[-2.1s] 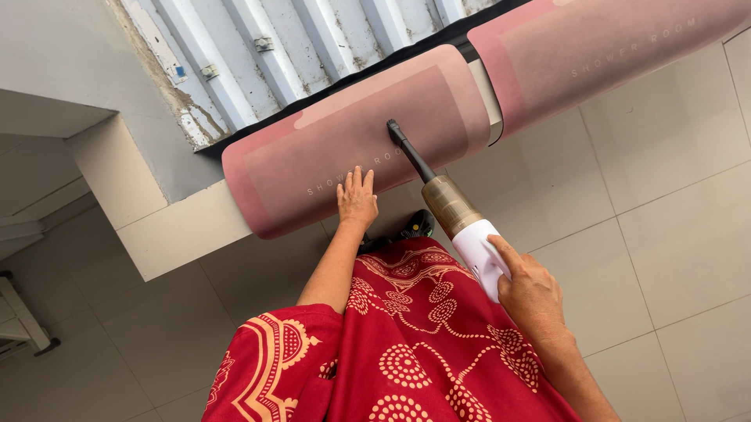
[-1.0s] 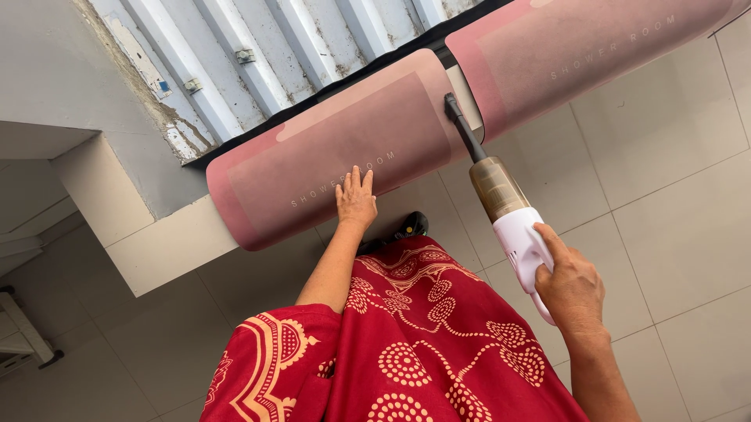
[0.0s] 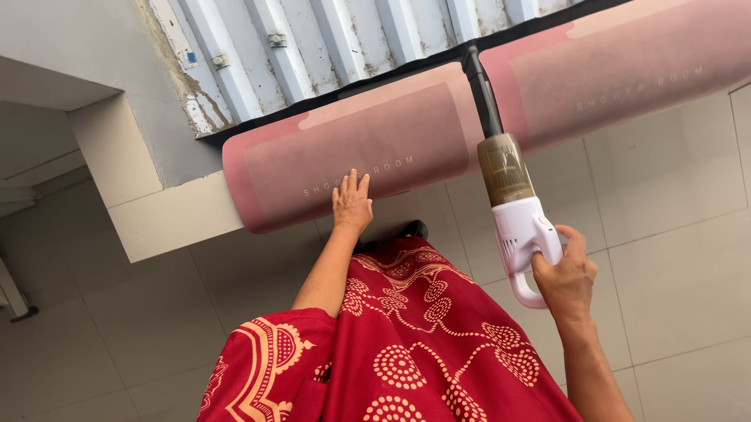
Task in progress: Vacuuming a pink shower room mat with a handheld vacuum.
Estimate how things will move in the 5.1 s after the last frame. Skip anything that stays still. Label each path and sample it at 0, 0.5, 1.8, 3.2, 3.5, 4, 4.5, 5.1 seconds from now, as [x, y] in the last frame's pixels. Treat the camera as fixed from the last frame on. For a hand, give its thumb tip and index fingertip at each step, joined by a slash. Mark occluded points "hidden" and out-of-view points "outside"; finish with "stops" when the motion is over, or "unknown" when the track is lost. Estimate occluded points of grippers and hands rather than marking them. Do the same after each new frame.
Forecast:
white handheld vacuum: [514, 200] [489, 144] [468, 87] [459, 66] [450, 83] [472, 59] [451, 72] [463, 61]
pink shower room mat: [353, 148] [353, 148] [365, 147] [359, 162] [349, 152] [348, 144] [353, 142] [356, 144]
left hand: [369, 201]/[366, 174] [338, 202]/[323, 180] [246, 214]/[237, 213] [240, 205]/[230, 209] [227, 200]/[221, 202] [229, 213]/[221, 214] [240, 200]/[233, 201] [253, 206]/[232, 199]
right hand: [541, 254]/[559, 231] [514, 184]/[519, 179] [480, 134]/[482, 123] [478, 111]/[484, 100] [477, 117]/[482, 111] [491, 111]/[493, 100] [480, 105]/[485, 101] [486, 97]/[493, 96]

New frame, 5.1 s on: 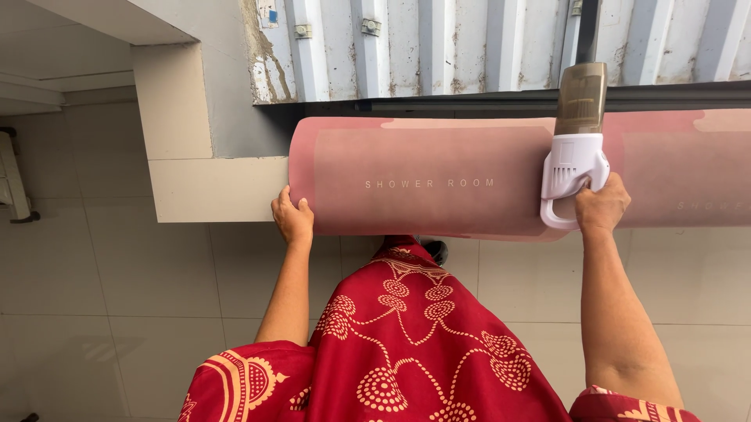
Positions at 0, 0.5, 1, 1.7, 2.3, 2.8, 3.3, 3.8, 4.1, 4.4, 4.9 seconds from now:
white handheld vacuum: [577, 135] [537, 175] [486, 238] [384, 284] [343, 286] [328, 284] [343, 294] [367, 301] [394, 303] [418, 305] [451, 302]
left hand: [305, 200]/[287, 186] [319, 210]/[297, 185] [321, 215]/[299, 191] [314, 207]/[306, 193] [312, 212]/[314, 197] [309, 215]/[309, 199] [311, 216]/[311, 195] [322, 219]/[325, 196] [332, 219]/[335, 195] [350, 220]/[355, 195] [389, 223]/[394, 197]
right hand: [586, 180]/[595, 183] [555, 222]/[567, 213] [507, 289]/[517, 257] [418, 338]/[409, 300] [363, 344]/[357, 308] [343, 338]/[342, 303] [355, 350]/[355, 315] [378, 356]/[381, 321] [405, 361]/[409, 325] [428, 363]/[434, 328] [460, 363]/[464, 327]

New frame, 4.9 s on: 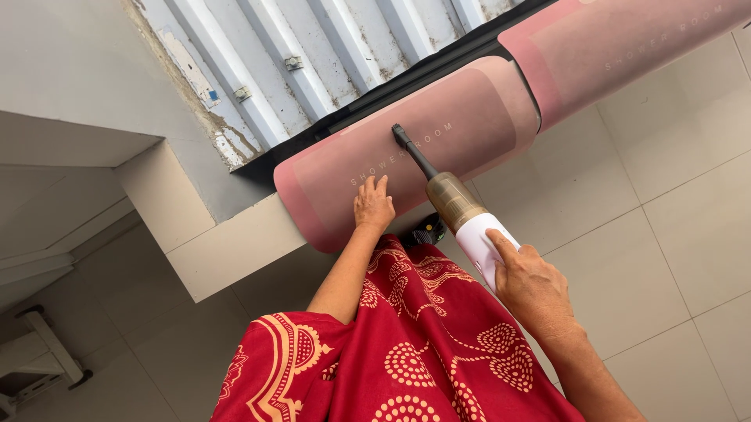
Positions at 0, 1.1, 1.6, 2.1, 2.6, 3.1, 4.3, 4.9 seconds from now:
white handheld vacuum: [468, 219] [535, 168] [565, 145] [587, 144] [576, 168] [544, 198] [468, 257] [440, 275]
left hand: [390, 199]/[383, 176] [434, 165]/[428, 143] [439, 158]/[433, 135] [437, 161]/[431, 138] [429, 171]/[423, 148] [415, 188]/[410, 165] [375, 222]/[368, 199] [355, 237]/[347, 214]
right hand: [502, 263]/[490, 234] [570, 214]/[558, 183] [601, 190]/[589, 159] [620, 190]/[615, 158] [603, 217]/[599, 183] [571, 248]/[566, 214] [500, 308]/[488, 273] [471, 326]/[460, 291]

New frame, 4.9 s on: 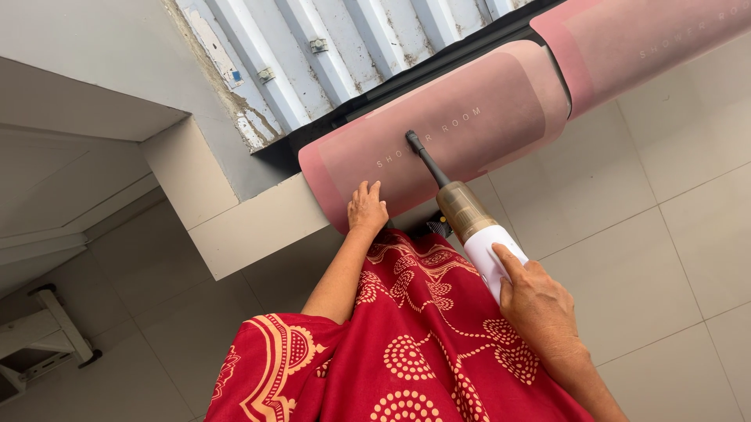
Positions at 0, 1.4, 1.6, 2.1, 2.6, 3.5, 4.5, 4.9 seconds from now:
white handheld vacuum: [479, 231] [407, 260] [399, 262] [391, 270] [413, 269] [465, 251] [512, 222] [538, 207]
left hand: [383, 203]/[376, 181] [341, 226]/[330, 208] [338, 227]/[326, 209] [325, 227]/[316, 215] [340, 222]/[329, 206] [366, 208]/[357, 189] [396, 191]/[389, 170] [418, 176]/[413, 156]
right hand: [510, 280]/[499, 247] [441, 300]/[427, 272] [432, 302]/[418, 274] [429, 308]/[413, 280] [450, 309]/[437, 281] [502, 299]/[490, 265] [547, 273]/[536, 238] [575, 257]/[563, 223]

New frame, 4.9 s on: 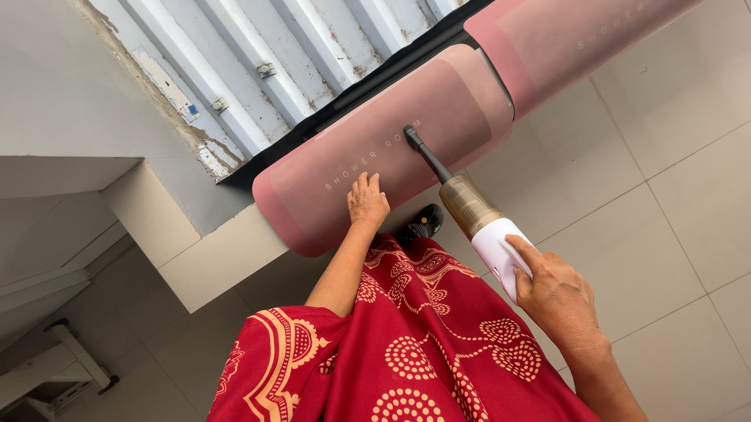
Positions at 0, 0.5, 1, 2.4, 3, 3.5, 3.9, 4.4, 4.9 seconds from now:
white handheld vacuum: [486, 224] [516, 196] [537, 177] [561, 188] [522, 220] [488, 250] [461, 278] [443, 296] [425, 316]
left hand: [382, 195]/[375, 175] [406, 170]/[399, 149] [414, 162]/[408, 140] [411, 170]/[406, 145] [390, 188]/[382, 165] [372, 211]/[364, 188] [362, 228]/[353, 205] [348, 245]/[338, 222] [333, 265]/[322, 244]
right hand: [525, 273]/[512, 238] [553, 243]/[542, 209] [576, 225]/[566, 190] [591, 241]/[586, 205] [558, 272]/[549, 236] [521, 301]/[514, 265] [498, 329]/[487, 291] [481, 347]/[468, 309] [463, 364]/[450, 326]

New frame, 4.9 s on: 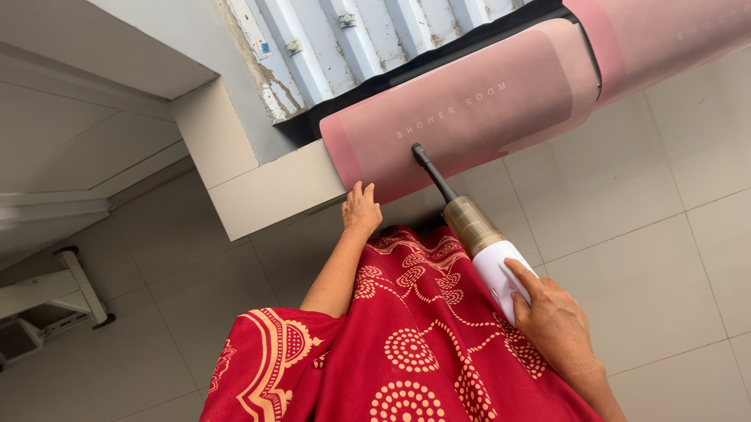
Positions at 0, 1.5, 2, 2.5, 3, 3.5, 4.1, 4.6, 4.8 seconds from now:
white handheld vacuum: [486, 246] [427, 261] [413, 272] [446, 265] [491, 247] [524, 228] [593, 202] [651, 191] [667, 188]
left hand: [377, 205]/[370, 183] [348, 225]/[337, 203] [345, 226]/[334, 204] [355, 223]/[344, 202] [367, 214]/[358, 192] [389, 198]/[380, 173] [423, 176]/[413, 147] [449, 167]/[438, 138] [451, 166]/[438, 138]
right hand: [521, 297]/[512, 260] [458, 310]/[445, 279] [447, 317]/[430, 288] [480, 310]/[469, 278] [523, 296]/[516, 263] [558, 277]/[551, 244] [633, 251]/[626, 219] [694, 237]/[688, 203] [708, 236]/[706, 200]

